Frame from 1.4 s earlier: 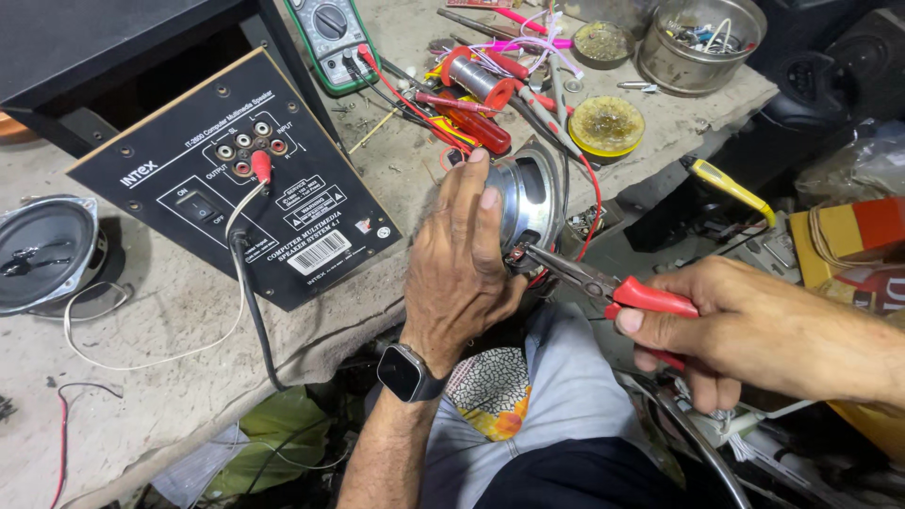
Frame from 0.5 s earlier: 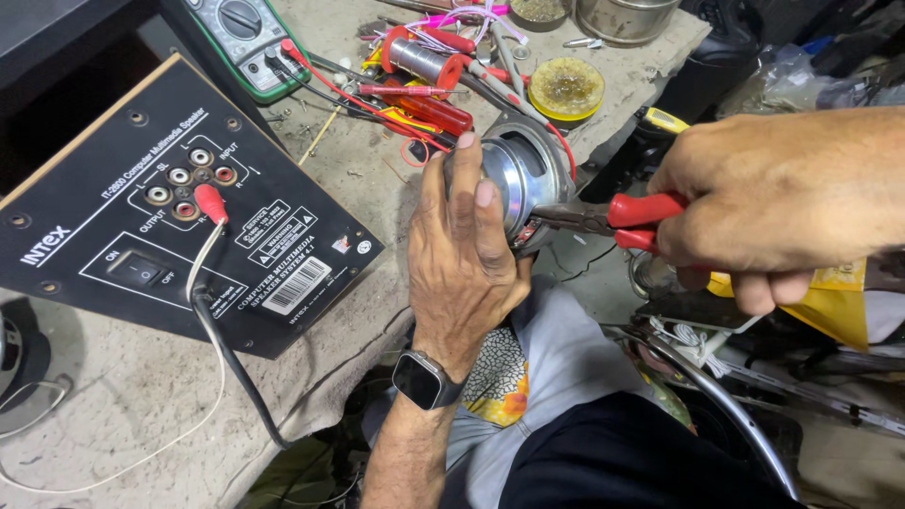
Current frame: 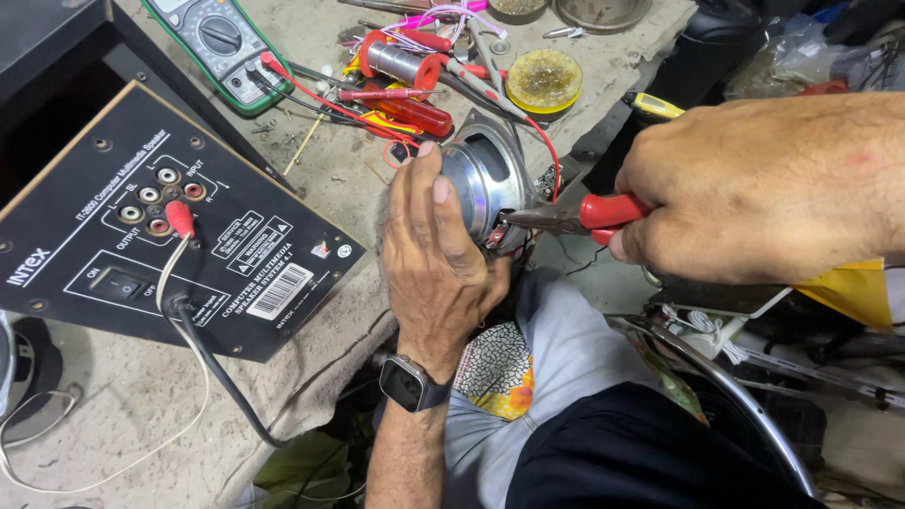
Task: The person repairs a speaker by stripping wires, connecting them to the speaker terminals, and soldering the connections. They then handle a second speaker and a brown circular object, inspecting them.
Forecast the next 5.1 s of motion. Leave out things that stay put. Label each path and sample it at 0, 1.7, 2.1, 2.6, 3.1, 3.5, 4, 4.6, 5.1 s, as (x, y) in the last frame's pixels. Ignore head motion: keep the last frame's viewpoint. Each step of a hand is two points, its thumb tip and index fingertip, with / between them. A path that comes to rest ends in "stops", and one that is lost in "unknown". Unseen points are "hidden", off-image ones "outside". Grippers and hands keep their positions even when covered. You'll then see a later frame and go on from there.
silver speaker driver with pink sticker: (481, 187) hidden (465, 183) (447, 193) (439, 196) (439, 196) (450, 191) (448, 180) (449, 192)
red-handled long-nose pliers: (591, 219) hidden (569, 263) (637, 209) outside (511, 12) (515, 32) stops
yellow soldering iron: (656, 107) (656, 107) (656, 107) (656, 107) (656, 107) (656, 107) (657, 115) (726, 134) (758, 120)
right hand: (612, 245)/(698, 251) (428, 263)/(430, 273) (586, 278)/(571, 296) (629, 240)/(604, 238) (548, 24)/(557, 5) (513, 36)/(541, 2) (685, 105)/(641, 143) (759, 129)/(741, 137) (788, 123)/(774, 116)

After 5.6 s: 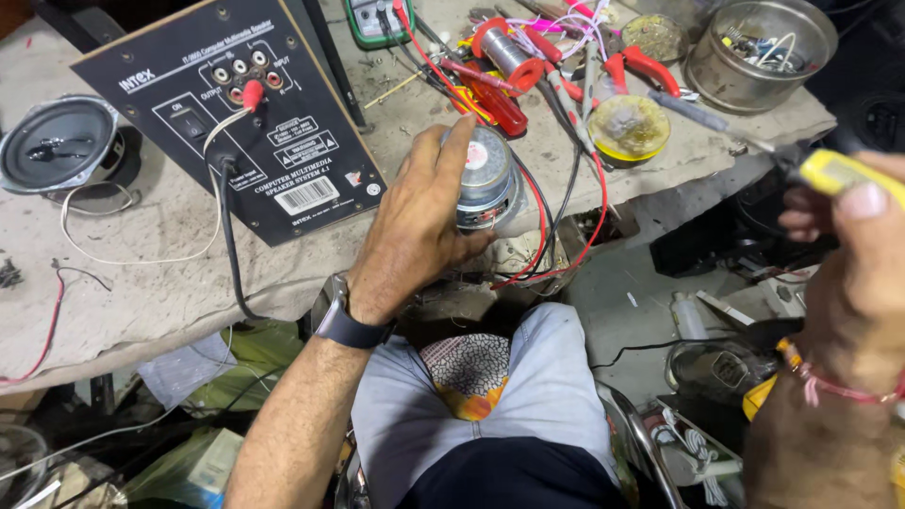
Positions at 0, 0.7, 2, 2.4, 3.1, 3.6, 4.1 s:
yellow soldering iron: (834, 173) (620, 295) (622, 290) (615, 302) (599, 310) (576, 323) (570, 326)
right hand: (846, 193)/(833, 170) (625, 305)/(627, 283) (622, 299)/(635, 274) (611, 309)/(615, 289) (591, 315)/(605, 292) (568, 330)/(589, 304) (558, 336)/(582, 307)

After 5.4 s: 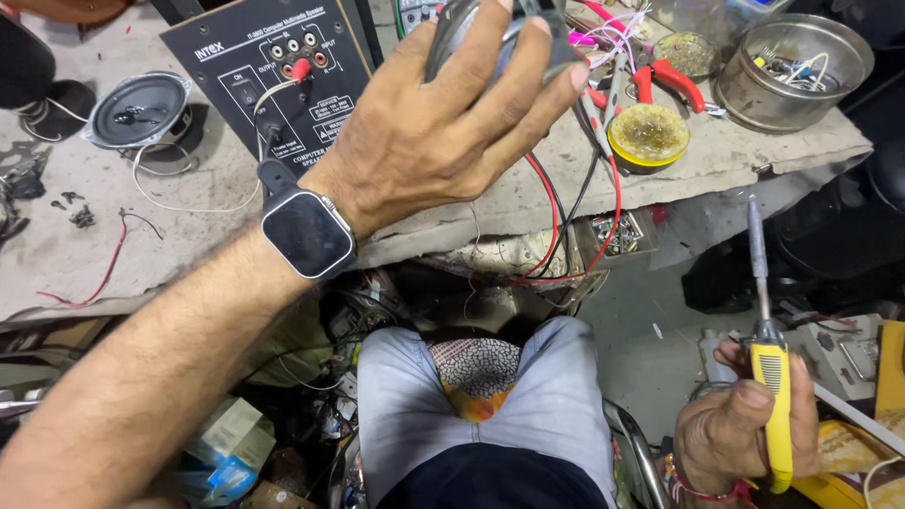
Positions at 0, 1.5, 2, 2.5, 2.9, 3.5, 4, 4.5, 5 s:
silver speaker driver with pink sticker: (502, 40) (495, 153) (497, 151) (497, 155) (499, 160) (458, 117) (505, 152) (483, 174) (488, 176)
yellow soldering iron: (769, 365) (653, 333) (614, 315) (613, 315) (616, 309) (834, 378) (807, 367) (722, 357) (660, 356)
left hand: (502, 115)/(554, 66) (505, 210)/(494, 101) (503, 215)/(496, 99) (502, 224)/(509, 101) (512, 221)/(523, 112) (522, 185)/(527, 160) (524, 217)/(525, 87) (504, 237)/(480, 121) (500, 245)/(493, 126)
right hand: (759, 386)/(795, 356) (662, 363)/(672, 317) (623, 338)/(627, 302) (621, 341)/(626, 301) (628, 328)/(624, 295) (857, 419)/(821, 370) (818, 415)/(786, 365) (745, 395)/(734, 360) (677, 379)/(684, 344)

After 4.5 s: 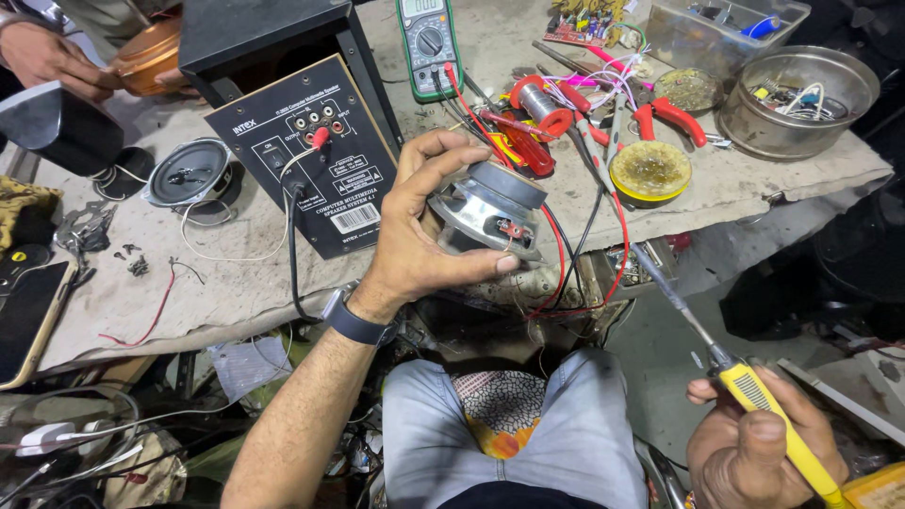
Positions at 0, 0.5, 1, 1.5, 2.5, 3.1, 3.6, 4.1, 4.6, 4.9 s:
silver speaker driver with pink sticker: (489, 209) (495, 211) (487, 217) (479, 216) (472, 158) (530, 161) (466, 220) (463, 220) (481, 189) (483, 199)
yellow soldering iron: (745, 386) (678, 384) (655, 371) (654, 368) hidden (900, 411) (795, 293) (785, 313) (778, 186) (778, 180)
left hand: (512, 267)/(485, 163) (509, 274)/(497, 167) (506, 276)/(495, 169) (505, 273)/(492, 170) (554, 214)/(546, 191) (539, 217)/(554, 117) (496, 273)/(456, 175) (493, 273)/(458, 174) (511, 237)/(483, 145) (515, 243)/(490, 157)
right hand: (770, 426)/(759, 389) (695, 407)/(703, 371) (670, 399)/(679, 358) (669, 398)/(677, 361) (778, 346)/(764, 323) outside/(884, 386) (805, 320)/(825, 294) (804, 334)/(795, 310) (799, 174)/(798, 190) (801, 178)/(803, 182)

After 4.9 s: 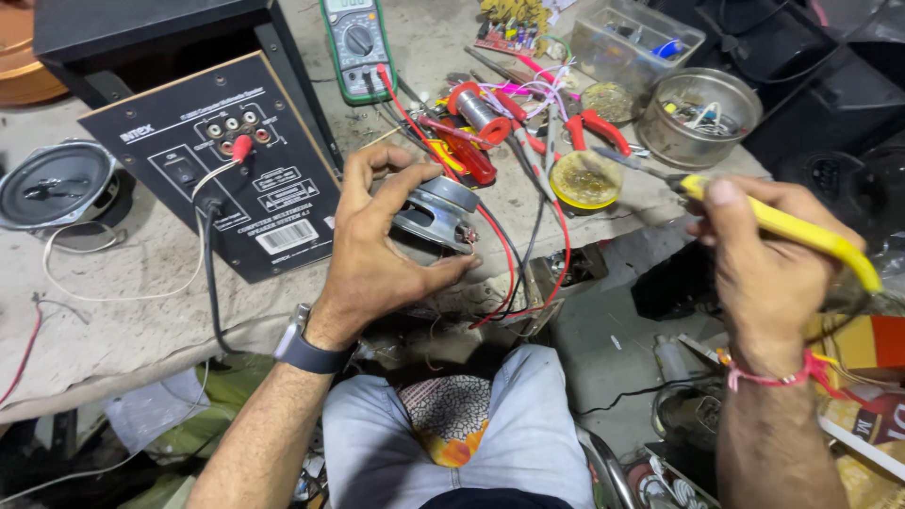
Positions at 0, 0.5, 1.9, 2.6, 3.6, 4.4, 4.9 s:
silver speaker driver with pink sticker: (431, 216) (447, 221) (463, 217) (463, 236) (476, 284) (476, 277) (474, 262)
yellow soldering iron: (701, 189) (611, 306) (613, 311) (745, 356) (697, 393) (685, 357) (664, 338)
left hand: (467, 261)/(437, 172) (475, 263)/(453, 173) (494, 255)/(469, 171) (495, 280)/(438, 197) (502, 334)/(469, 241) (506, 335)/(473, 235) (453, 247)/(478, 216)
right hand: (723, 189)/(720, 191) (645, 312)/(622, 302) (647, 322)/(629, 310) (776, 386)/(720, 364) (699, 402)/(728, 404) (659, 348)/(654, 331) (654, 340)/(647, 323)

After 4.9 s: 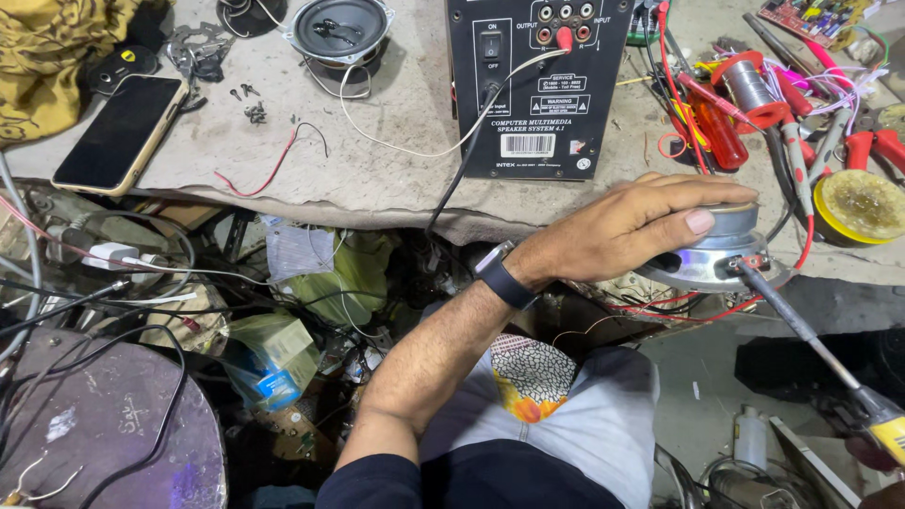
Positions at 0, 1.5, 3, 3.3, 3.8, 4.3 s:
silver speaker driver with pink sticker: (710, 252) (715, 258) (747, 238) (750, 233) (761, 252) (884, 181)
yellow soldering iron: (888, 431) outside (891, 457) (870, 439) outside outside
left hand: (704, 227)/(735, 205) (705, 243)/(744, 208) (730, 277)/(776, 180) (758, 280)/(792, 173) (772, 263)/(844, 224) (866, 249)/outside
right hand: (878, 427)/(862, 405) outside outside outside/(888, 442) outside outside

